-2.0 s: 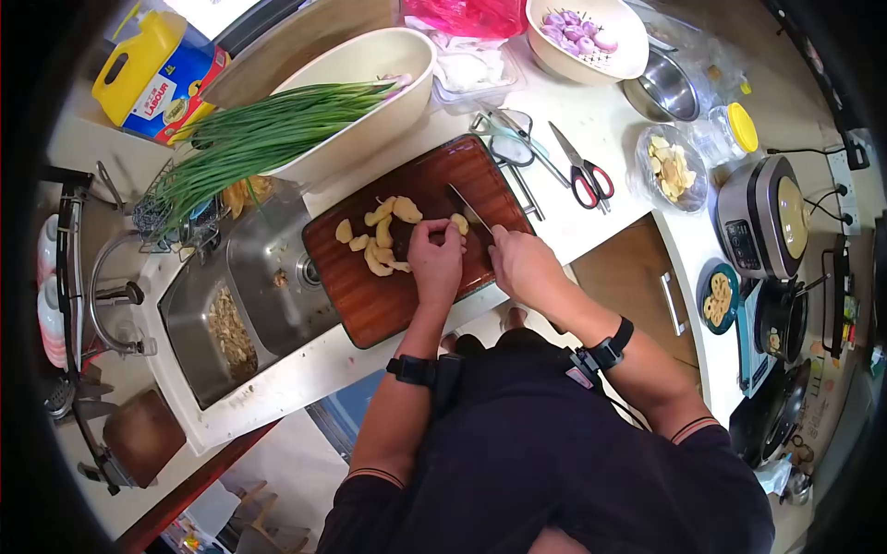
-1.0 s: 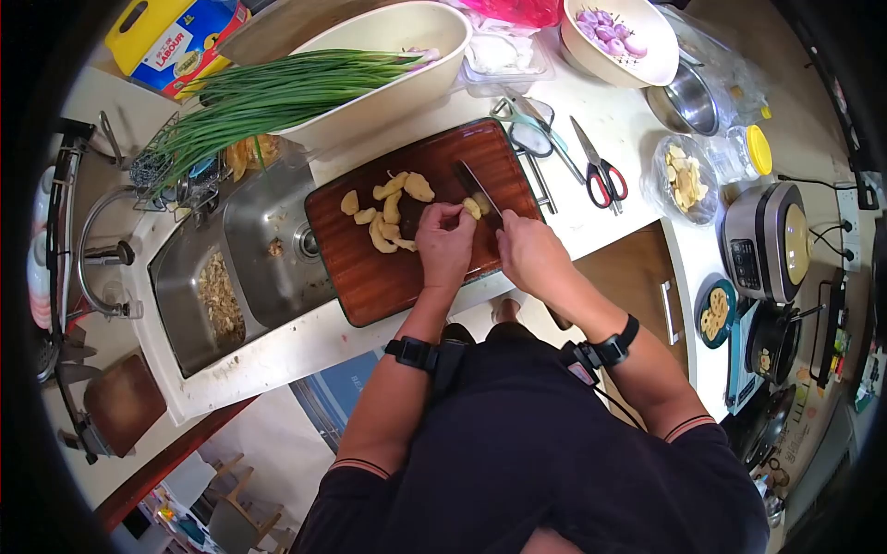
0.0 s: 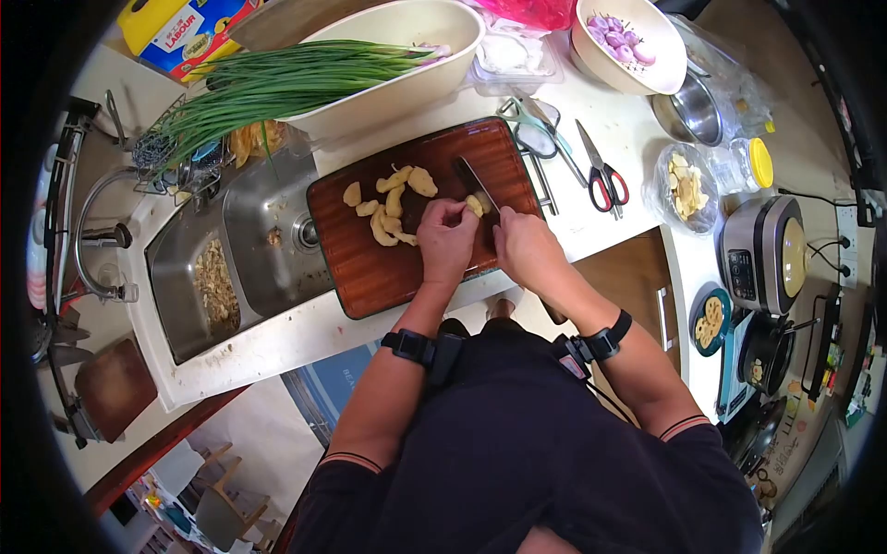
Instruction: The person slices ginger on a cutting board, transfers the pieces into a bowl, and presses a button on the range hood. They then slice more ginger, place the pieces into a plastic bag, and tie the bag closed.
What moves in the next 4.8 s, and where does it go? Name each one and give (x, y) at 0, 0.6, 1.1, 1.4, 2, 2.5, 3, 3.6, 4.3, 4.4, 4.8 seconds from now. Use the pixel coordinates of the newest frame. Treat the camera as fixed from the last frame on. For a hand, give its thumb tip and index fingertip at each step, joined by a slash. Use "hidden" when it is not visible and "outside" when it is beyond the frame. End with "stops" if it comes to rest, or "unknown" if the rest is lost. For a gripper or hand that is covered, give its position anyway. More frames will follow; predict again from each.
steel cleaver with wooden handle: (477, 186) (481, 191) (480, 179) (480, 190) (471, 184) (477, 189) (466, 183) (470, 181) (466, 185) (463, 184) (487, 169)
small peeled ginger chunk: (474, 205) (473, 206) (472, 206) (471, 207) (469, 207) (468, 207) (464, 206) (469, 206) (464, 205) (464, 205) (492, 200)
right hand: (497, 229)/(508, 230) (507, 234)/(518, 234) (499, 224)/(510, 225) (503, 233)/(516, 234) (491, 222)/(503, 226) (500, 230)/(514, 232) (487, 223)/(499, 225) (489, 223)/(503, 224) (483, 226)/(498, 230) (480, 223)/(493, 227) (504, 210)/(522, 213)

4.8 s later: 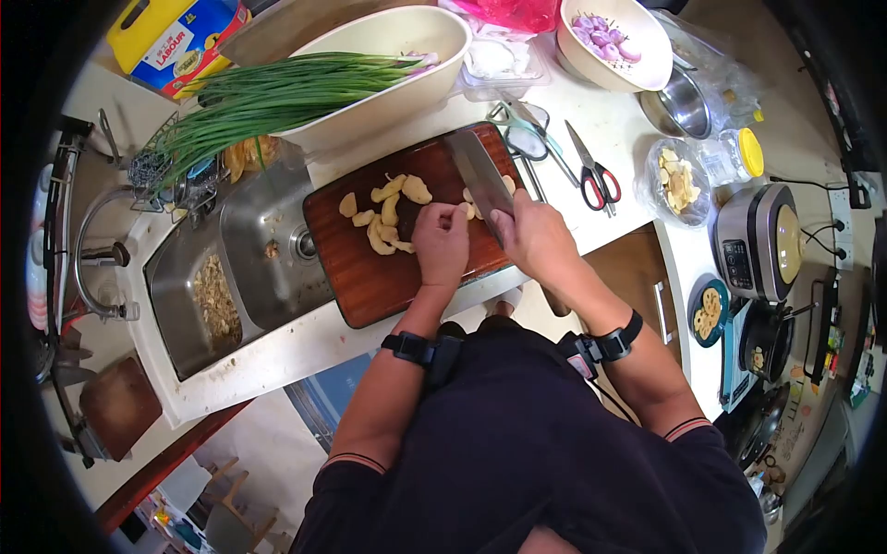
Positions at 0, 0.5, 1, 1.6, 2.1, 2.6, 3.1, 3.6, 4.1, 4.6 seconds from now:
steel cleaver with wooden handle: (480, 175) (459, 220) (468, 217) (461, 221) (527, 181) (532, 214) (508, 225) (612, 224) (713, 243) (618, 184)
small peeled ginger chunk: (468, 208) (468, 208) (468, 208) (468, 208) (481, 207) (483, 202) (482, 202) (616, 189) hidden hidden
left hand: (462, 210)/(457, 213) (401, 197)/(476, 184) (411, 202)/(473, 192) (435, 218)/(464, 202) (439, 221)/(460, 215) (466, 219)/(452, 192) (486, 225)/(457, 190) (603, 206)/(598, 172) (702, 200)/(702, 179) (529, 198)/(528, 191)
right hand: (498, 213)/(516, 215) (485, 218)/(499, 252) (496, 218)/(504, 250) (490, 221)/(498, 255) (551, 188)/(555, 216) (552, 218)/(563, 243) (524, 234)/(539, 249) (623, 236)/(622, 259) (717, 263)/(712, 277) (638, 220)/(642, 217)

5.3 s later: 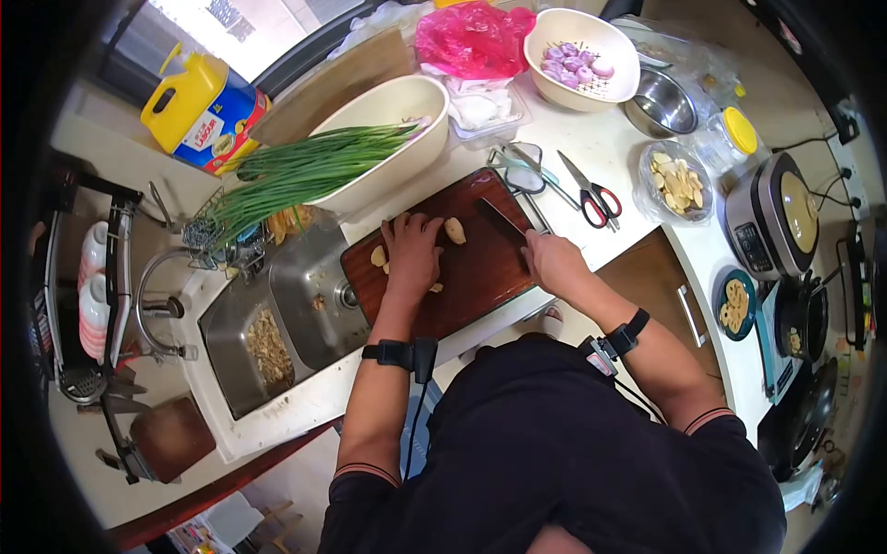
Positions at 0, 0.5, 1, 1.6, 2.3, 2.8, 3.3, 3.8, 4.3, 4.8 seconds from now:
steel cleaver with wooden handle: (503, 222) (505, 218) (492, 237) (485, 241) (485, 244) (477, 247) (479, 242) (471, 243) (474, 239) (474, 248)
large peeled ginger chunk: (455, 230) (472, 224) (476, 249) (475, 251) (473, 255) stops
left hand: (438, 247)/(439, 223) (469, 218)/(458, 207) (471, 251)/(462, 242) (471, 250)/(463, 246) (468, 255)/(462, 254) stops
right hand: (525, 249)/(535, 248) (527, 252)/(532, 252) (514, 268)/(522, 268) (510, 271)/(518, 271) (508, 278)/(518, 279) (499, 279)/(510, 281) (503, 277)/(514, 277) (493, 275)/(504, 275) (498, 274)/(509, 275) (498, 280)/(511, 281)

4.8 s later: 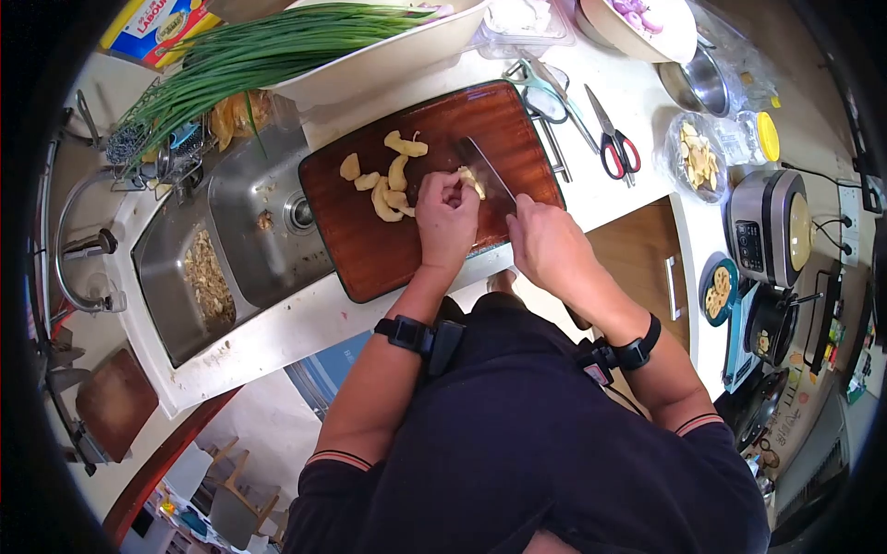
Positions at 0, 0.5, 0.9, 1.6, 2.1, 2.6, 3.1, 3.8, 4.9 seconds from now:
steel cleaver with wooden handle: (486, 173) (475, 165) (488, 169) (471, 164) (484, 168) (476, 169) (468, 165) (481, 172) (491, 154)
right hand: (513, 219)/(527, 222) (501, 203)/(511, 206) (516, 215)/(530, 216) (494, 204)/(505, 208) (512, 212)/(527, 217) (500, 212)/(515, 216) (489, 206)/(505, 208) (507, 217)/(523, 223) (512, 194)/(532, 197)

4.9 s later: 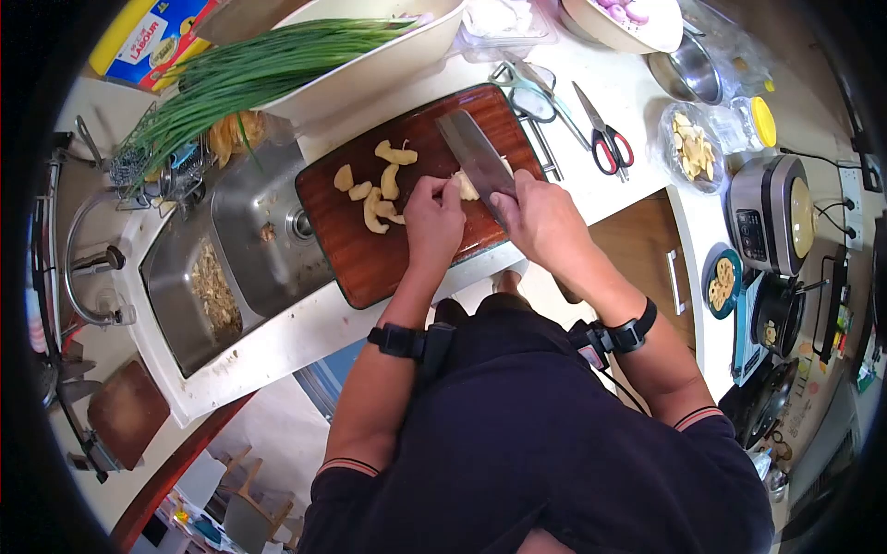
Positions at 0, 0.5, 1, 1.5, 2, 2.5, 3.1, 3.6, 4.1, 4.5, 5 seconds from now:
steel cleaver with wooden handle: (477, 158) (458, 188) (494, 177) (521, 188) (507, 195) (496, 192) (489, 208) (541, 194) (719, 196) (708, 160) (494, 151)
large peeled ginger chunk: (466, 186) (452, 192) (438, 199) (473, 179) (477, 183) (467, 175) (450, 191) (517, 163) (715, 139) hidden hidden
left hand: (453, 183)/(450, 188) (401, 173)/(475, 157) (417, 182)/(431, 173) (447, 145)/(456, 107) (474, 204)/(459, 151) (473, 193)/(456, 150) (457, 197)/(427, 161) (525, 172)/(516, 137) (707, 147)/(709, 132) (652, 146)/(647, 137) (395, 159)/(379, 134)
right hand: (499, 196)/(520, 198) (490, 188)/(510, 225) (523, 172)/(533, 211) (541, 197)/(552, 224) (523, 209)/(534, 228) (510, 208)/(521, 220) (501, 219)/(513, 229) (555, 206)/(557, 224) (726, 211)/(715, 227) (715, 178)/(701, 185) (525, 186)/(535, 184)

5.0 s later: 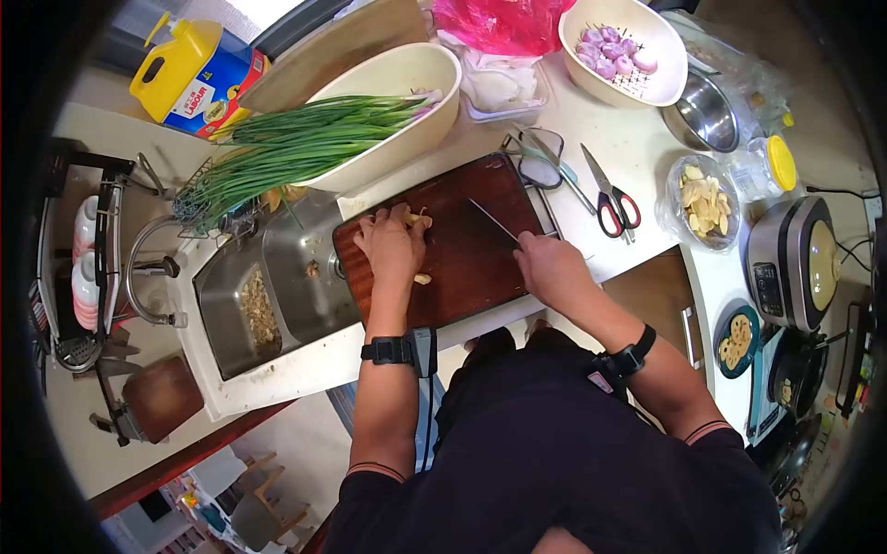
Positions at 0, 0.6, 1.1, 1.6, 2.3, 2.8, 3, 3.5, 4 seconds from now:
long knobby peeled ginger piece: (417, 220) (435, 199) (446, 241) (429, 258) (435, 253) (464, 246) (470, 248) stops
left hand: (412, 225)/(399, 202) (439, 210)/(434, 205) (432, 234)/(432, 235) (413, 239)/(415, 239) (401, 264)/(396, 260) (467, 249)/(459, 244) stops
right hand: (519, 253)/(530, 251) (517, 256)/(529, 256) (515, 256)/(530, 255) (516, 257)/(530, 256) (515, 258)/(527, 256) (515, 266)/(525, 267) (509, 273)/(517, 273) (500, 271)/(510, 270) (509, 264)/(517, 265)

